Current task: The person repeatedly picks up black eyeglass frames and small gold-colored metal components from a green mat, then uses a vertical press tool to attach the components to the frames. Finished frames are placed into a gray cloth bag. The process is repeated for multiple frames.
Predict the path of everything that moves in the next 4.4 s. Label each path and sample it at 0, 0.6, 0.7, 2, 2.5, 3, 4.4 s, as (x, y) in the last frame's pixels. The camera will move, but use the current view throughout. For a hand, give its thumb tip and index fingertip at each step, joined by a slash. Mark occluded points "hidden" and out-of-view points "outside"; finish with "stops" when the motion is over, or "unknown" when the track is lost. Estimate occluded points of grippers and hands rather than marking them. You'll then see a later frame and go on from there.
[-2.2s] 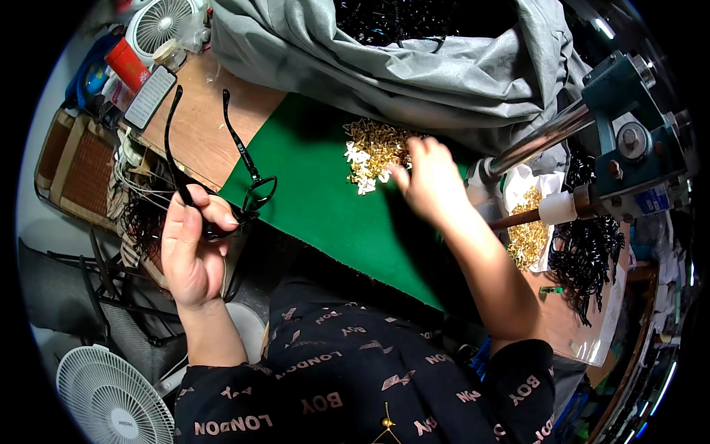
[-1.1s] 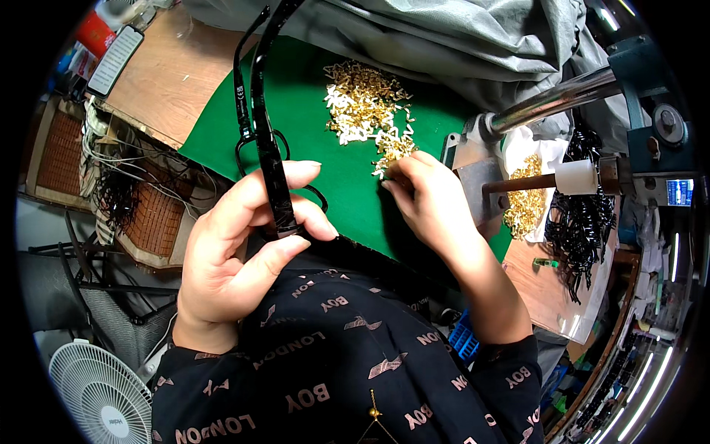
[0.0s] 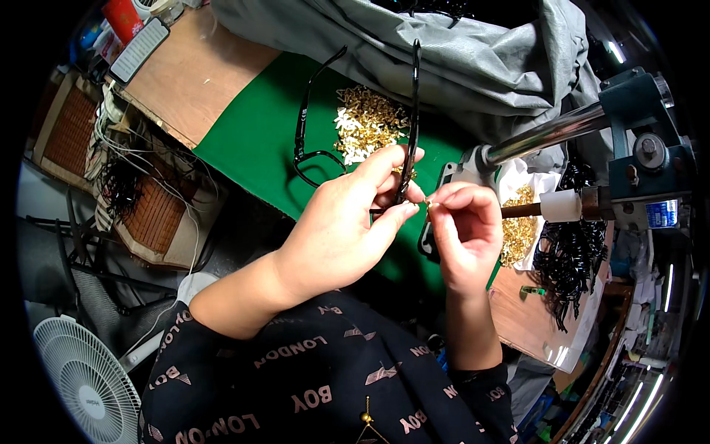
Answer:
black eyeglass frame: (353, 178) (413, 197) (418, 198) (580, 187) (286, 181) (289, 144) (423, 226)
small gold metal component: (428, 203) (441, 240) (444, 241) hidden hidden hidden hidden
left hand: (404, 212)/(414, 157) (434, 258)/(462, 201) (436, 260)/(467, 203) (572, 239)/(577, 210) (237, 114)/(270, 95) (340, 155)/(326, 120) (450, 275)/(485, 207)
right hand: (431, 212)/(448, 204) (447, 238)/(458, 230) (450, 239)/(459, 232) unknown

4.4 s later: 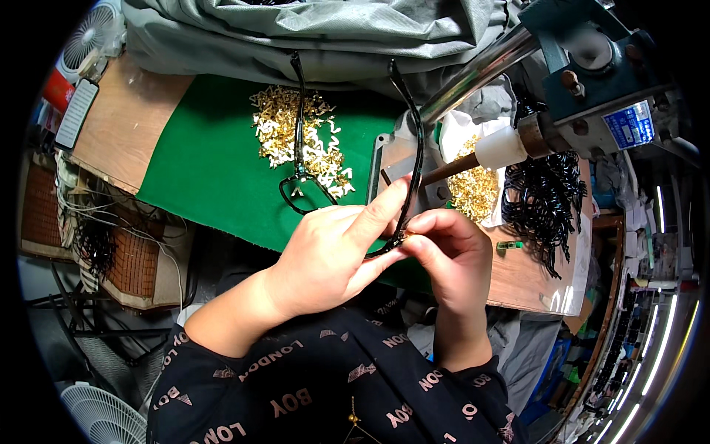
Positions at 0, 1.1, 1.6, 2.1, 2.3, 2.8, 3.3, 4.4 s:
black eyeglass frame: (353, 211) (380, 211) (511, 156) (503, 133) (154, 176) (158, 165) stops
metal press lever: (681, 150) (681, 150) (681, 150) (681, 188) hidden hidden hidden hidden
left hand: (396, 255)/(407, 174) (403, 261)/(426, 183) (523, 191)/(518, 114) (510, 173)/(501, 129) (248, 174)/(242, 145) (223, 29)/(226, 29) unknown
right hand: (408, 240)/(411, 223) (405, 243)/(415, 241) (664, 226)/(663, 193) unknown

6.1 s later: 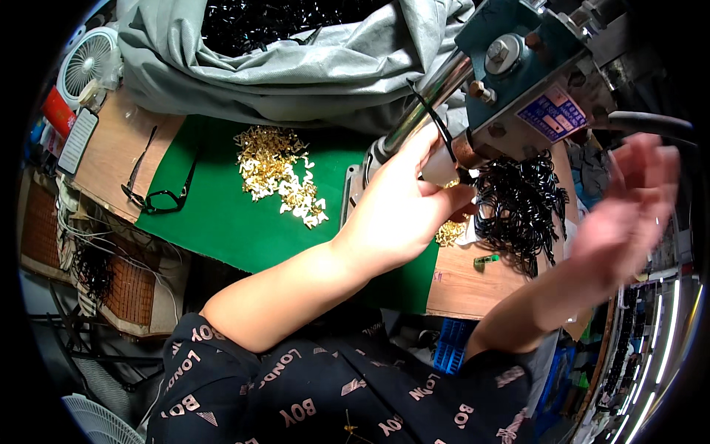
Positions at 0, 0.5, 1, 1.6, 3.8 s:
black eyeglass frame: (444, 155) (383, 188) (228, 227) (236, 215) (383, 174)
metal press lever: (655, 122) hidden hidden hidden (639, 128)
small gold metal component: hidden hidden hidden (458, 215) (413, 176)
left hand: (468, 188)/(467, 147) (400, 177)/(407, 125) (204, 182)/(191, 157) (282, 241)/(280, 199) (408, 218)/(383, 131)

